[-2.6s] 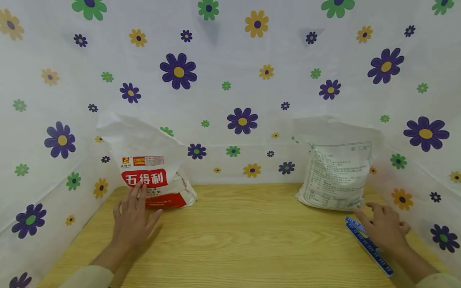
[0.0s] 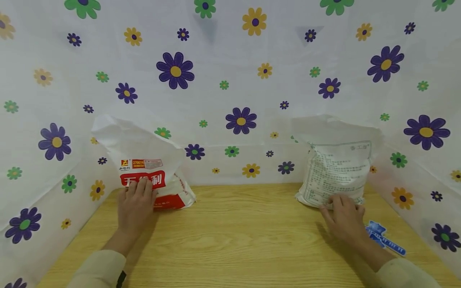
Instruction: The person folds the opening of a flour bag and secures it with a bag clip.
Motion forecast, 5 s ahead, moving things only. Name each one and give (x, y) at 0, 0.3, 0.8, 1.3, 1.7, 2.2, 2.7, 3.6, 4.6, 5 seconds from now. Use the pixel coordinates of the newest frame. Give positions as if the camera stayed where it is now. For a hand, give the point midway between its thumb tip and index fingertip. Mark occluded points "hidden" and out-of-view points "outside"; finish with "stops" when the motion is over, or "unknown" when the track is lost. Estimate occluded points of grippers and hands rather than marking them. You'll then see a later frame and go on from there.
white flour bag with red label: (145, 170) (146, 170) (148, 168) (148, 170) (148, 172) (149, 172) (150, 174) (152, 176) (154, 178) (156, 178)
left hand: (151, 184) (155, 184) (160, 182) (160, 184) (161, 187) (163, 187) (165, 190) (168, 191) (172, 193) (172, 194)
right hand: (311, 200) (307, 200) (302, 199) (299, 199) (296, 198) (290, 198) (288, 200) (283, 200) (278, 200) (274, 201)

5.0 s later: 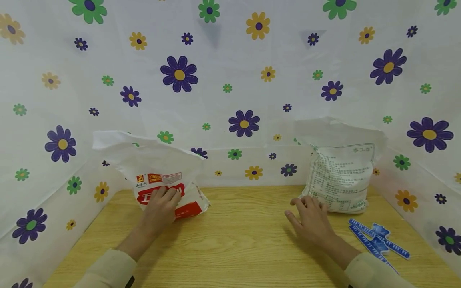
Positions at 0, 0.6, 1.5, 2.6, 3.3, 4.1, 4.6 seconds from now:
white flour bag with red label: (159, 180) (161, 180) (166, 182) (171, 184) (175, 187) (179, 188) (183, 188)
left hand: (175, 196) (179, 197) (183, 198) (188, 199) (192, 200) (195, 203) (200, 205)
right hand: (277, 203) (273, 204) (268, 206) (266, 207) (260, 206) (255, 209) (254, 209)

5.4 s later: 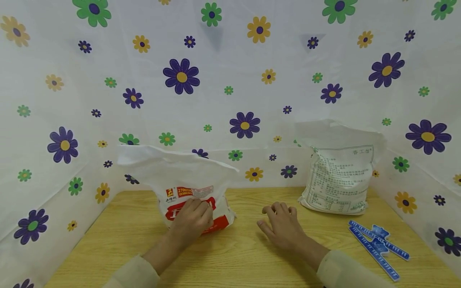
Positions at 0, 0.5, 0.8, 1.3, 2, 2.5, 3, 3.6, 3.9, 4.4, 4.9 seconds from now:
white flour bag with red label: (189, 192) (192, 193) (194, 193) (196, 194) (197, 194) (197, 194) (201, 196) (205, 196) (205, 192) (211, 191) (221, 190)
left hand: (206, 209) (207, 209) (208, 210) (209, 210) (211, 211) (211, 211) (216, 215) (218, 215) (216, 213) (209, 215) (208, 218)
right hand: (251, 212) (250, 213) (249, 213) (248, 215) (241, 212) (237, 211) (236, 212) (239, 216) (241, 215) (246, 216) (255, 217)

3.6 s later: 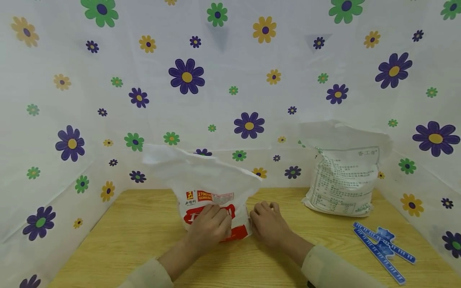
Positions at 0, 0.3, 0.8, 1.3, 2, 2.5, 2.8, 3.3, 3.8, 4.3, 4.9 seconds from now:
white flour bag with red label: (209, 195) (208, 192) (215, 191) (225, 190) (230, 190) (230, 190) (230, 190) (236, 191) (243, 191) (248, 191) (252, 192)
left hand: (222, 215) (220, 213) (213, 215) (212, 218) (202, 207) (208, 207) (210, 209) (216, 209) (222, 211) (227, 211) (226, 209)
right hand: (243, 216) (244, 215) (250, 216) (259, 217) (264, 217) (263, 217) (262, 218) (266, 217) (271, 218) (275, 219) (284, 219)

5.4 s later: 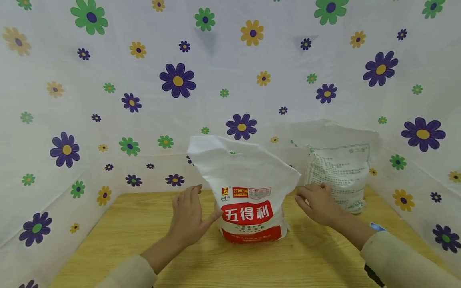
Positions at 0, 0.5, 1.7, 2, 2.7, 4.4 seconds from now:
left hand: (207, 194) (196, 178) (232, 132) (236, 147) (231, 153) (242, 157)
right hand: (285, 196) (288, 176) (270, 164) (269, 170) (282, 172) (344, 231)

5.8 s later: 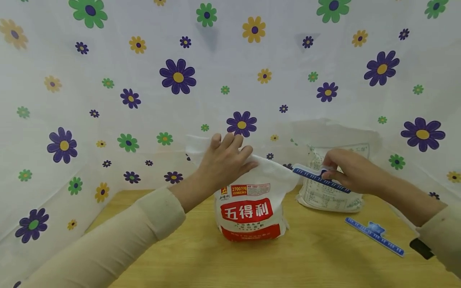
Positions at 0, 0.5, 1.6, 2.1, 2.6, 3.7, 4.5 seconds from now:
long blue bag clip: (322, 178) (311, 180) (291, 172) (285, 170) (275, 168) (268, 165) (259, 160)
left hand: (244, 156) (242, 156) (236, 151) stops
right hand: (309, 172) (301, 173) (287, 168) (281, 166) (273, 163) (266, 161) (257, 152)

